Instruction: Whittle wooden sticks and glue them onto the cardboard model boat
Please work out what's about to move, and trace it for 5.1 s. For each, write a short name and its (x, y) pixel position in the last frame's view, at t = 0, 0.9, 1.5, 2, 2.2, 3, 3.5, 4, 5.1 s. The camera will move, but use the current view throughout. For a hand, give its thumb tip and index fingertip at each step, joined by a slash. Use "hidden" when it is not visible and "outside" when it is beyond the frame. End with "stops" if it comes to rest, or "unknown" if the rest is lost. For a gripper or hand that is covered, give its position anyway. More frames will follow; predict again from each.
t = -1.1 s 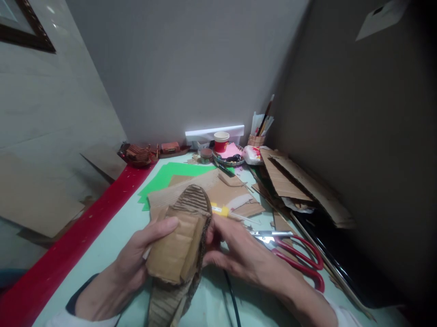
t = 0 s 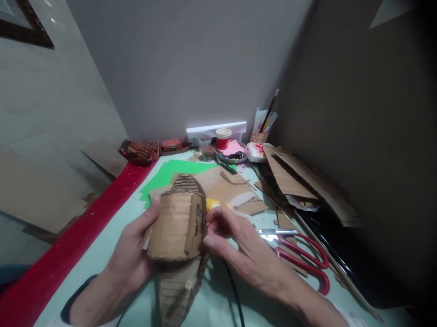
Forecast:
left hand: (163, 204)/(185, 200) (165, 195)/(185, 190) (168, 199)/(184, 199) (171, 201)/(185, 199) (171, 200)/(185, 200) (168, 202)/(184, 199) stops
right hand: (203, 234)/(209, 234) (207, 236)/(210, 233) (200, 243)/(211, 255) (200, 247)/(211, 259) stops

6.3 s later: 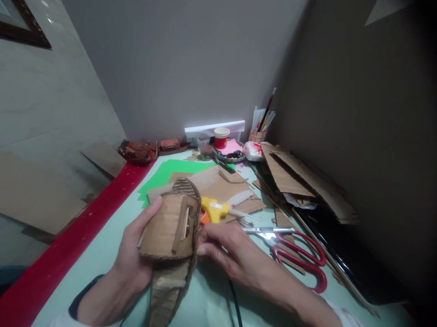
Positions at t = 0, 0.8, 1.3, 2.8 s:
cardboard model boat: (171, 242) (171, 242) (171, 242) (139, 215)
left hand: (167, 202)/(184, 201) (166, 201)/(183, 201) (165, 200)/(183, 201) (137, 186)/(148, 184)

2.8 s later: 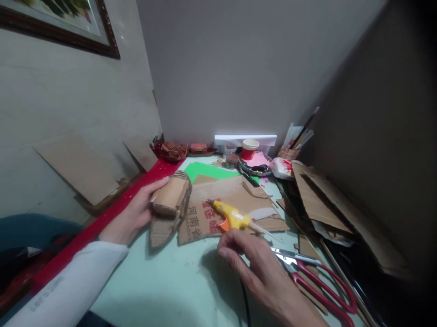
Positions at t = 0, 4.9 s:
cardboard model boat: (170, 206) (183, 193)
left hand: (173, 182)/(180, 181) (177, 211)/(168, 203)

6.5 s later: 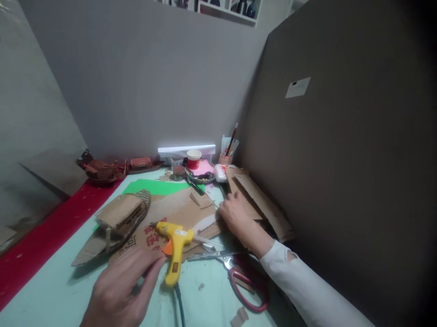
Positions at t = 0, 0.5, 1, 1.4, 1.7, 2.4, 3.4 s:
thin wooden stick: hidden hidden hidden hidden hidden (231, 226) outside
left hand: (160, 261)/(164, 258) (161, 262)/(166, 259) (148, 266)/(156, 256) (154, 277)/(163, 274) (152, 280)/(163, 286) (154, 281)/(163, 282) outside
right hand: (221, 217)/(223, 210) (232, 213)/(234, 210) (214, 214)/(214, 206) (212, 206)/(214, 199) unknown

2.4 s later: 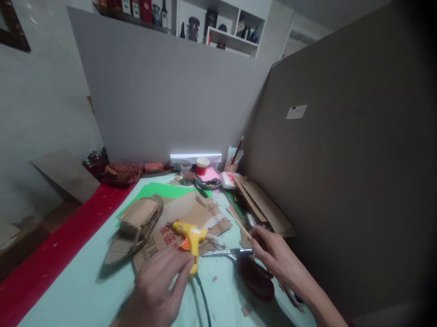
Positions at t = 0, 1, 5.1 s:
thin wooden stick: (240, 225) (129, 317) hidden
left hand: (185, 262)/(194, 262) (192, 301)/(201, 316) unknown
right hand: (250, 237)/(252, 247) (222, 314)/(215, 320) unknown

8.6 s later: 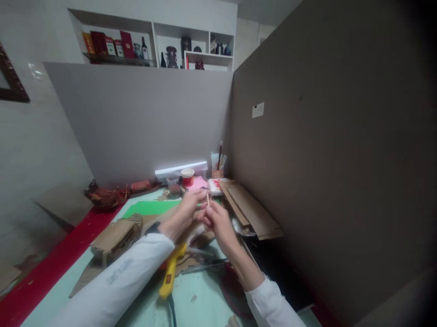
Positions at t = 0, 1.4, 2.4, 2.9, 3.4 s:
thin wooden stick: (208, 200) (116, 283) hidden hidden hidden
small cardboard scrap: (233, 249) (233, 249) (233, 249) (227, 241) (221, 231)
left hand: (208, 189)/(210, 190) (132, 237)/(122, 263) (143, 253)/(147, 269) unknown
right hand: (204, 201)/(200, 208) (227, 203)/(227, 203) (236, 310)/(222, 305) (227, 261)/(230, 265) (223, 231)/(226, 224)

